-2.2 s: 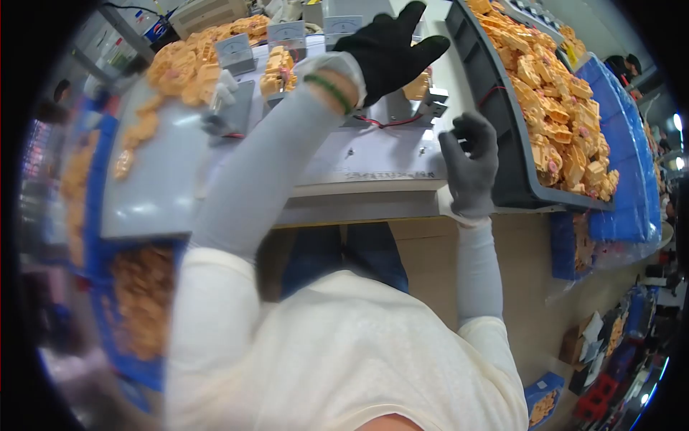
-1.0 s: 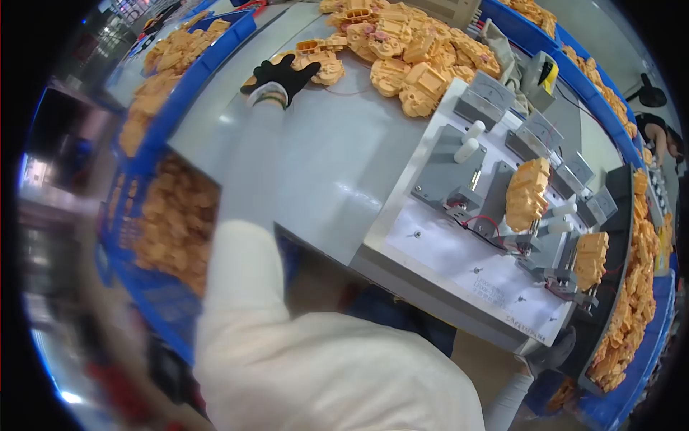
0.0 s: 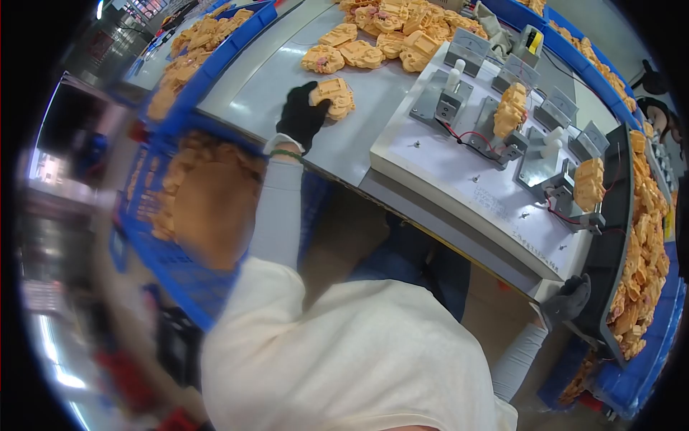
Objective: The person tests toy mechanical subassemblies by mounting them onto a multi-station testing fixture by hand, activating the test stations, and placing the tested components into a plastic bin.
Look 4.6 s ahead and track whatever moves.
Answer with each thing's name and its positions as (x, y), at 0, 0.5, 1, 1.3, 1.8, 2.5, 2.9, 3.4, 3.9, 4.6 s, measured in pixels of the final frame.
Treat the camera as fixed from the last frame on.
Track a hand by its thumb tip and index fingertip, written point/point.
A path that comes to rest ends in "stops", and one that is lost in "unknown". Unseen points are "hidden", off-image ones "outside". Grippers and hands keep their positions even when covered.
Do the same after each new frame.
orange toy gearbox: (333, 99) (329, 86) (300, 91) (304, 89) (261, 103) (337, 104) (392, 129) (396, 145) (507, 193) (492, 205)
left hand: (330, 102)/(315, 81) (346, 104)/(328, 79) (270, 94)/(308, 90) (279, 97)/(321, 87) (259, 105)/(283, 94) (308, 110)/(384, 92) (367, 128)/(417, 111) (373, 117)/(423, 107) (501, 194)/(510, 136) (486, 202)/(497, 155)
right hand: (587, 287)/(587, 275) (588, 290)/(588, 277) (586, 303)/(589, 292) (545, 270)/(553, 258) (483, 191)/(488, 183) (485, 265)/(490, 258) (486, 264)/(490, 257) (488, 255)/(496, 244) (488, 193)/(495, 172) (502, 117)/(509, 99)

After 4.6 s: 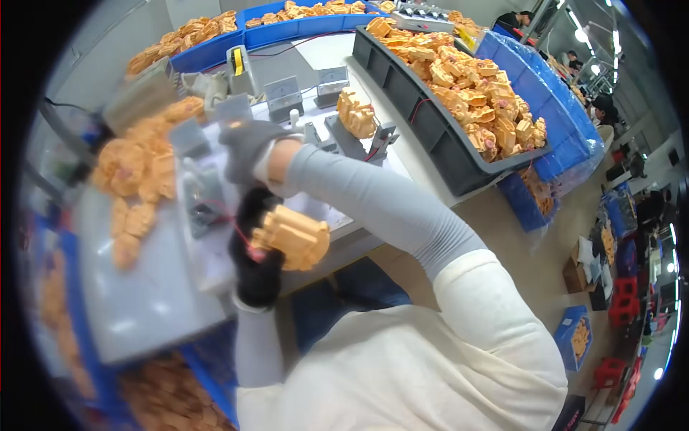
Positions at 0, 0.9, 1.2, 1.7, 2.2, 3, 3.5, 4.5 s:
orange toy gearbox: (291, 238) (175, 243) (178, 176) (229, 121) (244, 149) stops
orange toy gearbox: (126, 250) (126, 250) (126, 250) (126, 250) (126, 250) (138, 253) (148, 290) (211, 196)
left hand: (277, 250)/(258, 202) (140, 247)/(147, 221) (146, 183)/(147, 160) (244, 121)/(231, 110) (244, 146)/(230, 126) (135, 250)/(133, 256) (148, 288)/(145, 305) (195, 207)/(222, 181)
right hand: (237, 171)/(232, 149) (435, 9)/(441, 2) (294, 164)/(266, 136) (272, 219)/(264, 194) (282, 215)/(274, 186) (271, 224)/(266, 217) (307, 299)/(299, 291) (285, 166)/(276, 154)

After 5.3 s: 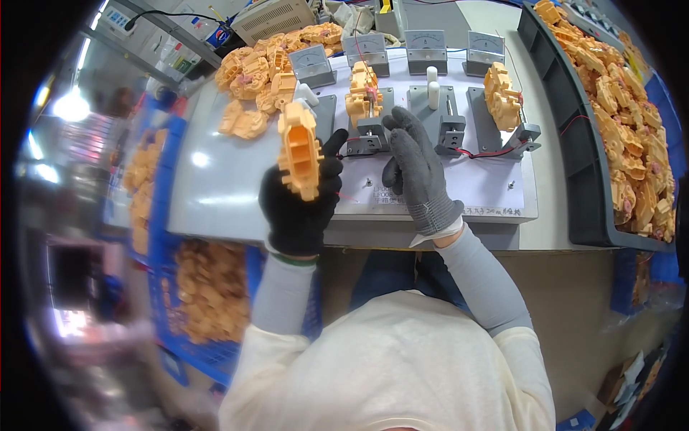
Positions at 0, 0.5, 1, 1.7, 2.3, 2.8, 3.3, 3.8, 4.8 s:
orange toy gearbox: (300, 150) (295, 155) (380, 223) (355, 219) (344, 224) (338, 227) (402, 245) (453, 246) (537, 208)
left hand: (274, 163)/(314, 133) (262, 168)/(304, 125) (326, 209)/(369, 204) (310, 223)/(348, 205) (304, 234)/(332, 205) (300, 240)/(326, 207) (390, 272)/(375, 229) (434, 271)/(437, 224) (522, 227)/(535, 182)
right hand: (397, 132)/(395, 113) (406, 176)/(404, 139) (516, 192)/(525, 176) (540, 208)/(556, 188) (555, 207)/(567, 191) (565, 214)/(574, 198) (558, 206)/(565, 191) (526, 196)/(536, 175) (496, 115)/(499, 72)

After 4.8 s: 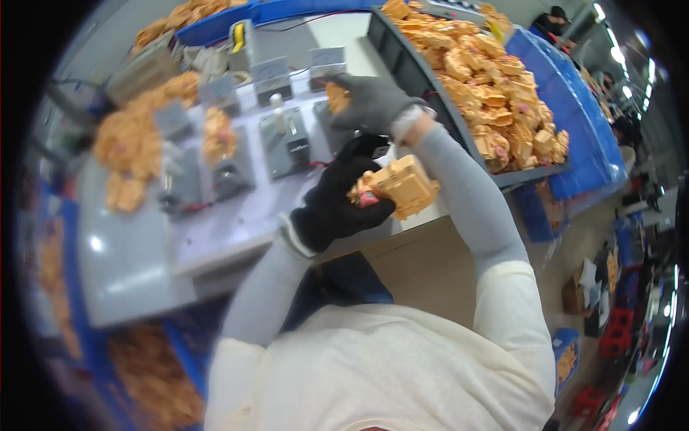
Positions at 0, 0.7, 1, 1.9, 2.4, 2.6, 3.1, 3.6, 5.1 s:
orange toy gearbox: (338, 99) (501, 69) hidden hidden hidden hidden hidden hidden hidden
orange toy gearbox: (396, 186) (321, 168) (313, 103) (344, 102) stops
orange toy gearbox: (131, 194) (131, 194) (131, 194) (131, 194) (131, 194) (132, 192) (133, 243) (129, 262) (200, 251)
left hand: (388, 208)/(383, 165) (302, 169)/(286, 138) (283, 92)/(291, 70) (244, 53)/(207, 25) (99, 219)/(83, 218) (145, 192)/(121, 185) (141, 249)/(116, 244) (110, 281)/(120, 254) (176, 255)/(180, 216)
right hand: (336, 120)/(336, 80) (490, 70)/(500, 58) (366, 142)/(368, 124) (381, 176)/(383, 146) (397, 160)/(394, 141) (426, 160)/(423, 146) (415, 177)/(411, 156) (291, 264)/(273, 259) (257, 229)/(254, 221)

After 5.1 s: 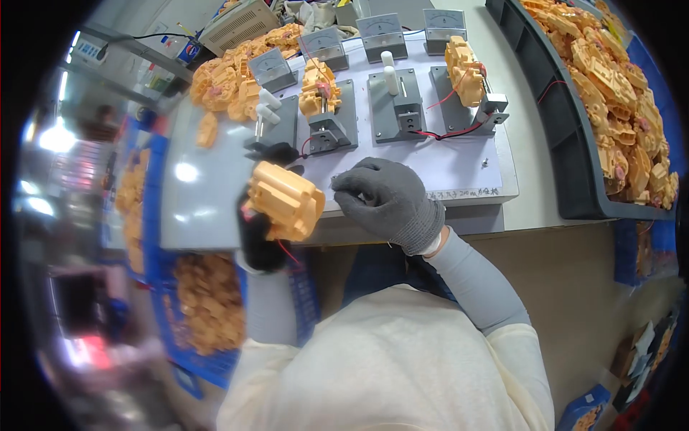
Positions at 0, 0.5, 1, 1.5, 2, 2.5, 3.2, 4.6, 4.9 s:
orange toy gearbox: (319, 88) (319, 88) (319, 88) (319, 88) (315, 82) outside hidden hidden hidden
orange toy gearbox: (284, 201) (297, 191) (269, 194) (298, 189) (323, 201) (265, 212) (220, 94) (319, 90) (319, 90)
left hand: (253, 204)/(266, 164) (267, 199)/(267, 148) (223, 189)/(250, 153) (270, 207)/(283, 152) (288, 217)/(314, 155) (235, 220)/(241, 193) (179, 120)/(189, 90) (166, 122)/(161, 108) (177, 164)/(175, 157)
right hand: (347, 193)/(345, 185) (348, 197)/(343, 188) (360, 179)/(354, 173) (328, 186)/(333, 163) (294, 123)/(308, 81) unknown

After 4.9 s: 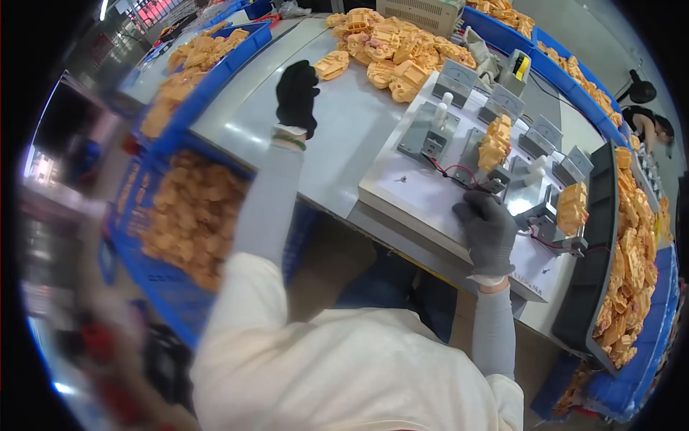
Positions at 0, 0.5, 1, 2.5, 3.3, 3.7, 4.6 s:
orange toy gearbox: (331, 66) (337, 64) (342, 95) (276, 75) (439, 212) (526, 337) (572, 296)
left hand: (313, 71)/(312, 62) (344, 79)/(330, 71) (359, 105)/(336, 77) (260, 118)/(297, 87) (437, 237)/(447, 199) (501, 343)/(530, 323) (555, 305)/(565, 282)
right hand: (466, 208)/(472, 196) (496, 274)/(500, 264) (534, 305)/(538, 296) (567, 293)/(568, 283) (566, 292)/(567, 283) (553, 286)/(566, 274) (581, 272)/(593, 252)

